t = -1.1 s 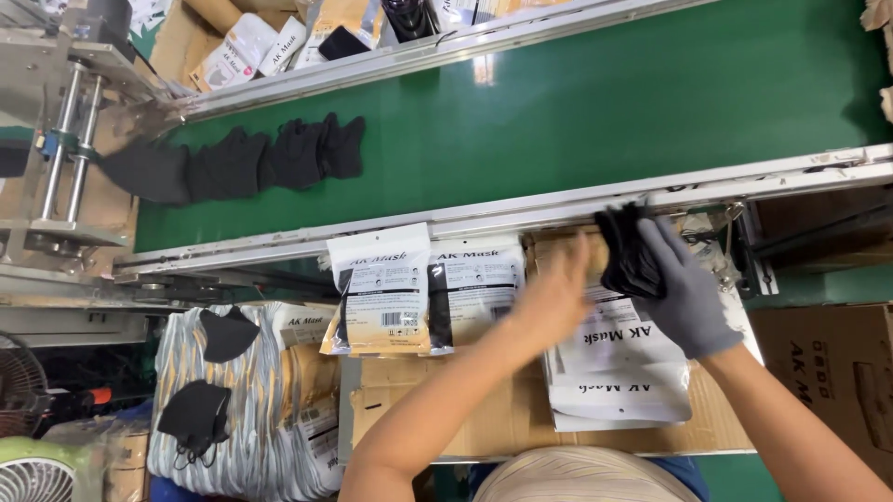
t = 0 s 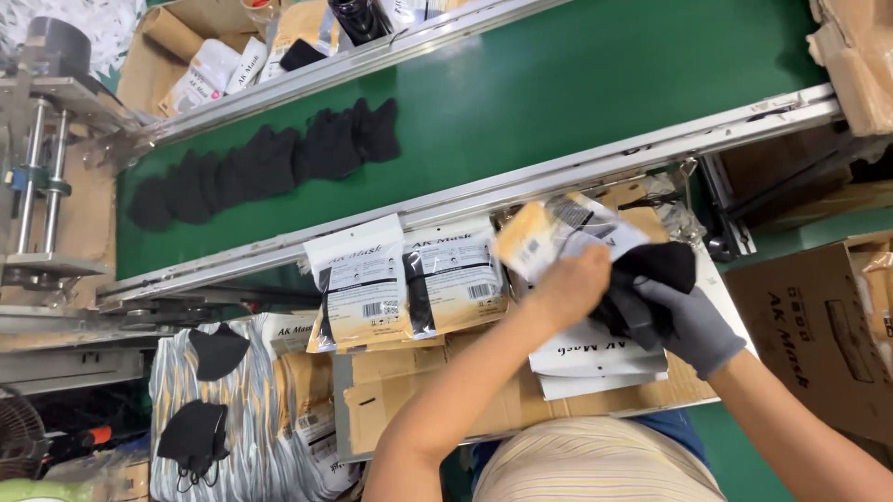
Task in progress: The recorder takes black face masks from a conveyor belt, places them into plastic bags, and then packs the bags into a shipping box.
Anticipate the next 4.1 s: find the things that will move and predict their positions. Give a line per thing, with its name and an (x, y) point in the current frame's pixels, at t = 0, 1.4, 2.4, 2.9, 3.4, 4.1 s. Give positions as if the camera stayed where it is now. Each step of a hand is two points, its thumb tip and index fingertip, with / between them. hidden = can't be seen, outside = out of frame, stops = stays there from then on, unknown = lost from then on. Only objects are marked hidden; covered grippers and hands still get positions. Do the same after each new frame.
stack of black face masks: (650, 286) hidden (375, 299) stops
AK Mask plastic bag: (569, 244) (562, 374) (412, 278) stops
bunch of black face masks: (272, 160) (272, 160) (272, 160) (355, 135) (354, 118) (359, 131)
left hand: (601, 265)/(600, 262) (584, 318)/(560, 320) (333, 252)/(290, 232) (269, 208)/(244, 177) (340, 194)/(311, 146) (400, 181)/(386, 135)
right hand: (639, 301)/(626, 289) (593, 332)/(583, 323) unknown

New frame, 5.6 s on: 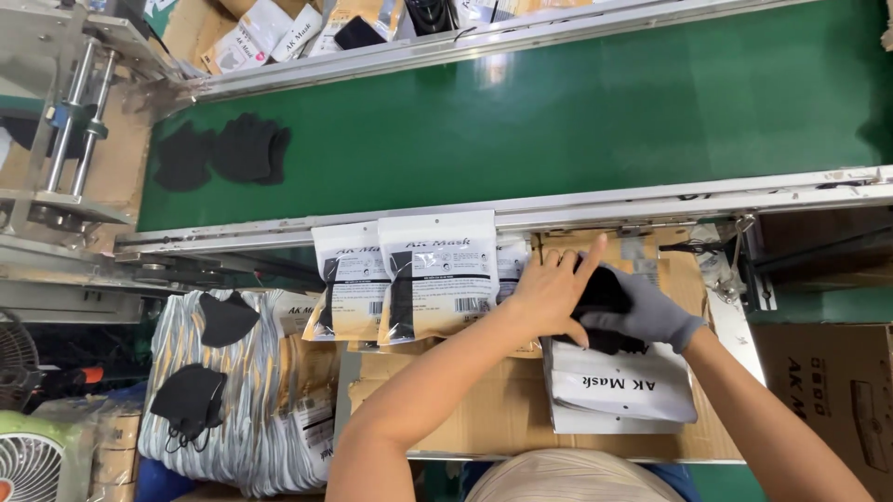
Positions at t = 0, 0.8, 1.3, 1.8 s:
bunch of black face masks: (603, 300) (635, 265) (645, 273) (679, 327)
AK Mask plastic bag: (617, 335) (617, 335) (611, 316) (612, 272)
left hand: (579, 343)/(598, 230) (578, 378)/(584, 359) (593, 350)/(601, 341) (626, 309)/(628, 301)
right hand: (587, 321)/(586, 258) (648, 301)/(635, 243) (660, 298)/(640, 242) (672, 322)/(659, 316)

